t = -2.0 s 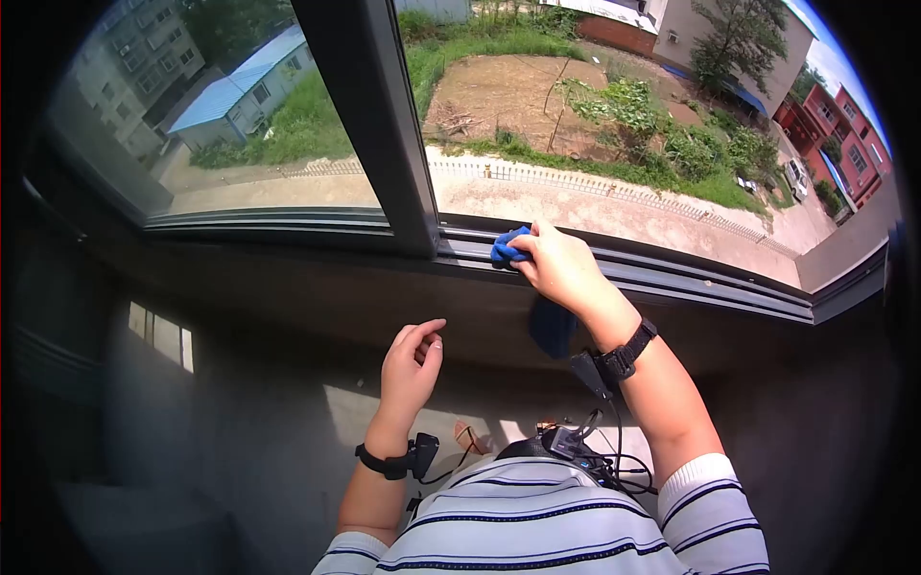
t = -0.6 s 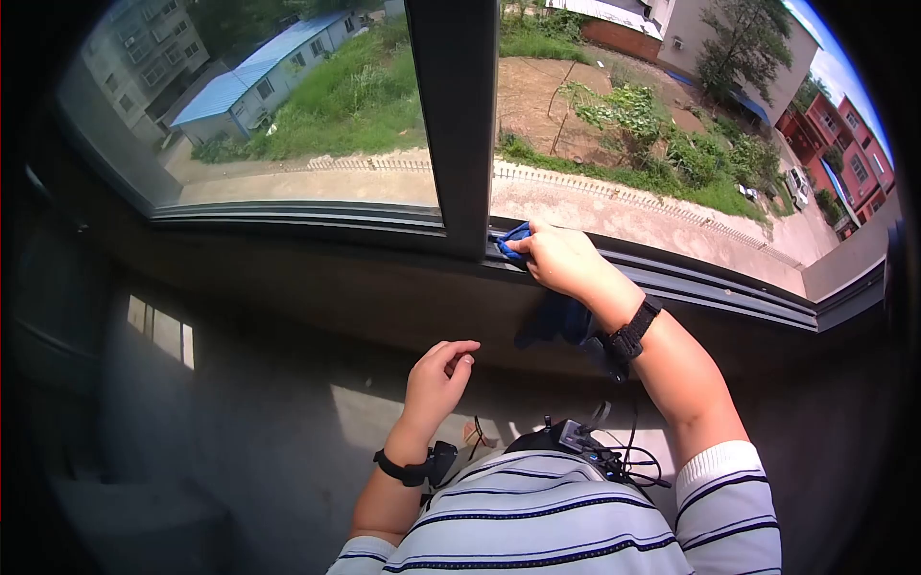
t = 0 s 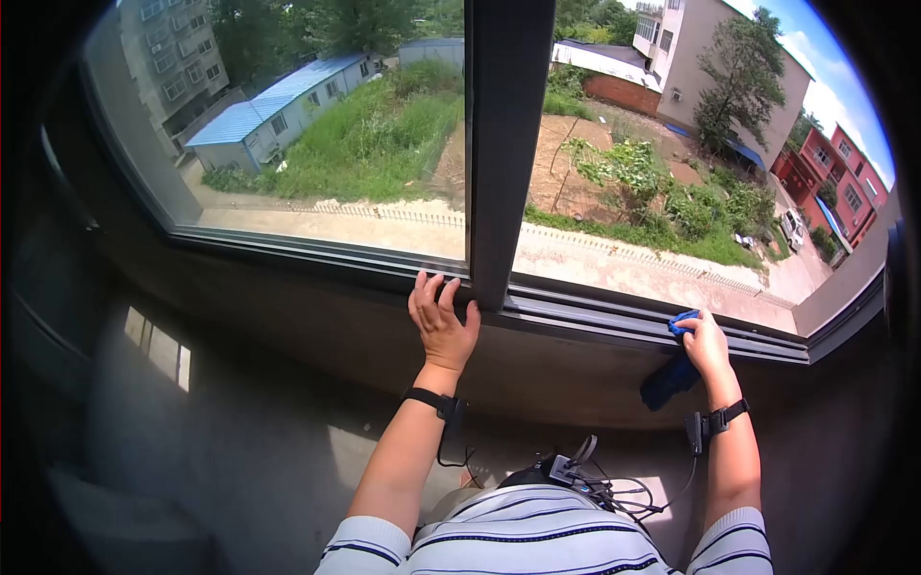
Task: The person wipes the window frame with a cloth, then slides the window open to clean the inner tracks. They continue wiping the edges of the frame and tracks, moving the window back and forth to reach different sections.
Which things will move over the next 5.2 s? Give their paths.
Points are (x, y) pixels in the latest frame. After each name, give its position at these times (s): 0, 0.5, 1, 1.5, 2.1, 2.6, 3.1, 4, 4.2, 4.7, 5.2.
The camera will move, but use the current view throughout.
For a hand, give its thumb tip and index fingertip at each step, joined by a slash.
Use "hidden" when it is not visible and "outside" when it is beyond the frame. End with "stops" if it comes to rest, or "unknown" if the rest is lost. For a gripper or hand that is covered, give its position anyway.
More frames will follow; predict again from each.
blue cloth: (673, 371) (526, 297) (609, 366) (679, 378) (570, 299) (507, 359) (602, 376) (604, 371) (671, 369) (733, 381) (732, 374)
left hand: (470, 300)/(453, 278) (467, 305)/(454, 281) (461, 304)/(452, 280) (458, 303)/(452, 279) (460, 303)/(452, 279) (460, 304)/(453, 280) (458, 304)/(452, 280) (458, 304)/(454, 280) (456, 304)/(452, 279) (455, 301)/(449, 278) (615, 310)/(620, 291)
right hand: (687, 335)/(679, 325) (544, 312)/(526, 291) (623, 329)/(607, 317) (705, 342)/(697, 331) (572, 322)/(570, 297) (524, 329)/(512, 311) (625, 343)/(616, 328) (628, 352)/(616, 333) (669, 355)/(660, 339) (765, 349)/(771, 337) (744, 352)/(740, 339)

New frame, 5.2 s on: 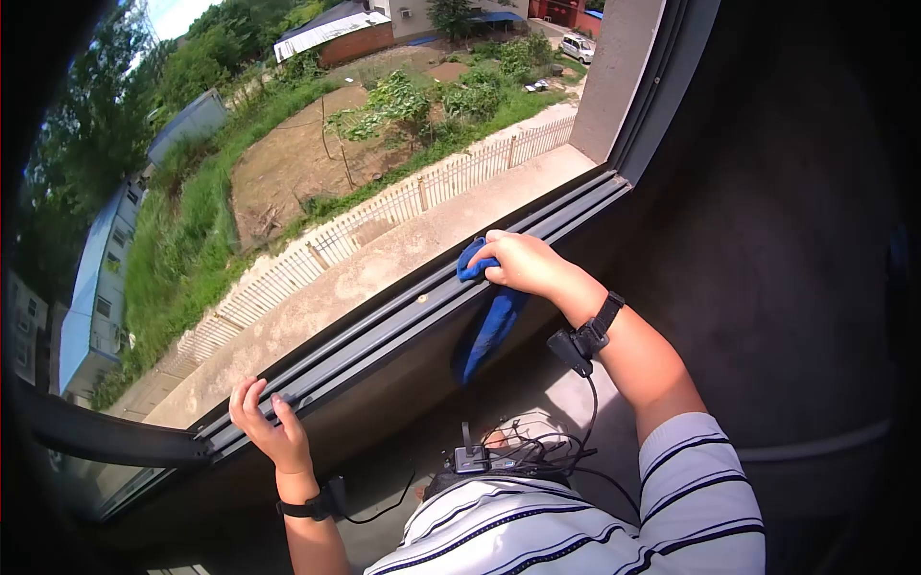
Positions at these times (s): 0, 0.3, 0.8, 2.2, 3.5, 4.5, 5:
blue cloth: (495, 309) (569, 261) (635, 214) (520, 290) (488, 237) (608, 236) (533, 284)
left hand: (271, 401)/(257, 385) (299, 364)/(302, 370) (296, 365)/(300, 375) stops
right hand: (493, 275)/(478, 263) (570, 219)/(557, 213) (640, 187)/(638, 172) (550, 218)/(531, 207) (497, 251)/(498, 248) (611, 180)/(608, 171) (533, 238)/(537, 243)

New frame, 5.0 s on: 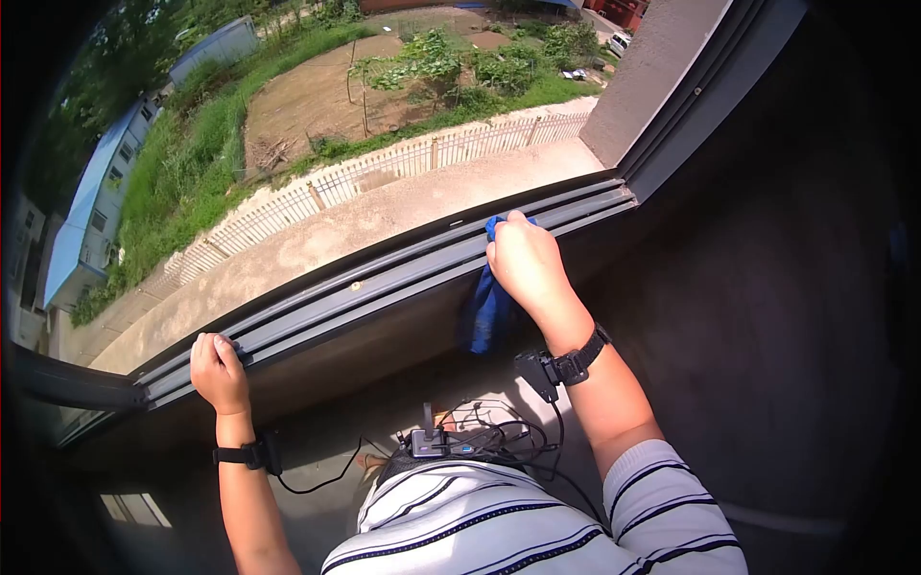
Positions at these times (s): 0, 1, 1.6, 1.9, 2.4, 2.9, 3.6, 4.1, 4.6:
blue cloth: (486, 296) (260, 405) (161, 488) (101, 432) (110, 428) (122, 413) (185, 407) (227, 380) (176, 395)
dark-framed sliding window pane: (58, 410) (58, 410) (58, 410) (63, 400) (67, 383) (66, 391) (104, 312) (122, 293) (110, 314)
left hand: (217, 336)/(225, 349) (292, 426)/(250, 389) (166, 488)/(147, 478) (107, 428)/(98, 434) (113, 425)/(101, 423) (141, 422)/(118, 413) (212, 443)/(179, 413) (264, 426)/(218, 385) (206, 396)/(180, 381)
right hand: (499, 241)/(503, 248) (230, 390)/(218, 372) (139, 405)/(123, 356) (138, 396)/(123, 353) (134, 398)/(127, 368) (92, 387)/(89, 340) (168, 351)/(186, 315) (223, 421)/(228, 359) (133, 372)/(155, 316)

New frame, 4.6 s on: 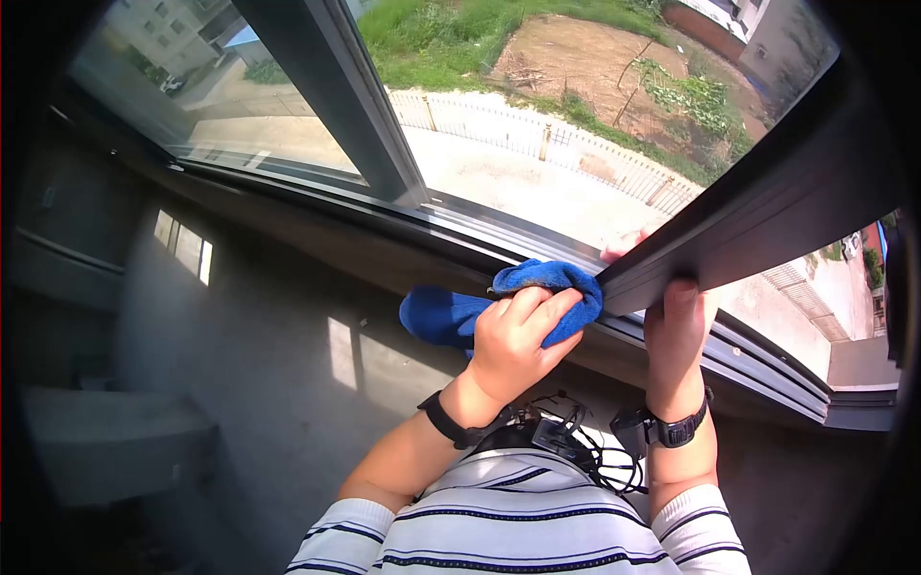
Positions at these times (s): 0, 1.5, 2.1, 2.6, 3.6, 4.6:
blue cloth: (525, 287) (561, 293) (358, 236) (525, 280) (320, 220) (502, 289)
dark-framed sliding window pane: (497, 108) (478, 101) (485, 101) (487, 105) (491, 96) (556, 109)
left hand: (571, 325)/(575, 293) (552, 328)/(569, 295) (362, 230)/(351, 215) (540, 318)/(547, 278) (323, 212)/(310, 198) (487, 268)/(480, 249)
right hand: (686, 303)/(648, 219) (694, 283)/(646, 243) (692, 290)/(645, 243) (687, 292)/(648, 243) (684, 294)/(650, 244) (750, 331)/(706, 280)

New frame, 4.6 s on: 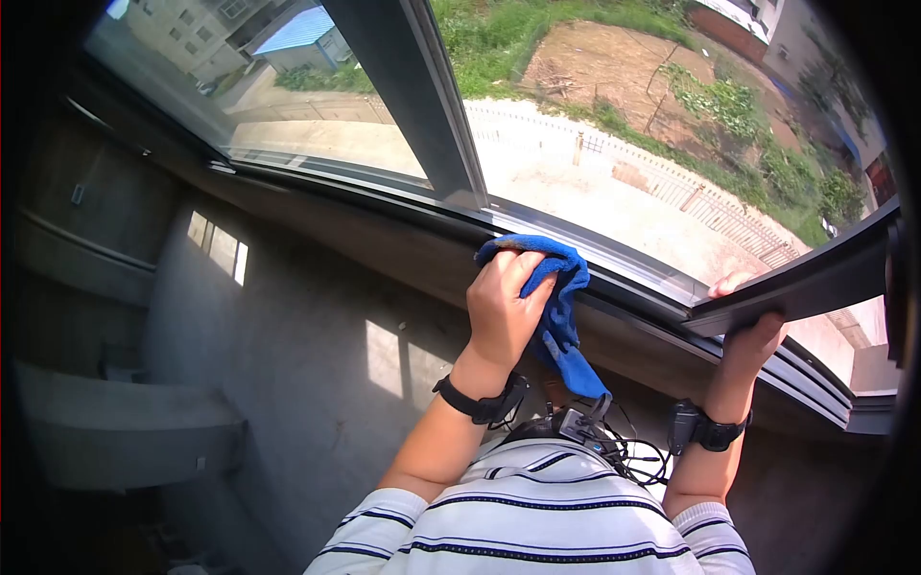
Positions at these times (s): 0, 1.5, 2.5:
blue cloth: (558, 287) (519, 303) (416, 292)
dark-framed sliding window pane: (604, 122) (611, 128) (394, 89)
left hand: (544, 269)/(540, 250) (531, 309)/(524, 297) (417, 290)/(408, 279)
right hand: (778, 325)/(739, 281) (785, 327)/(749, 281) (513, 226)/(560, 158)

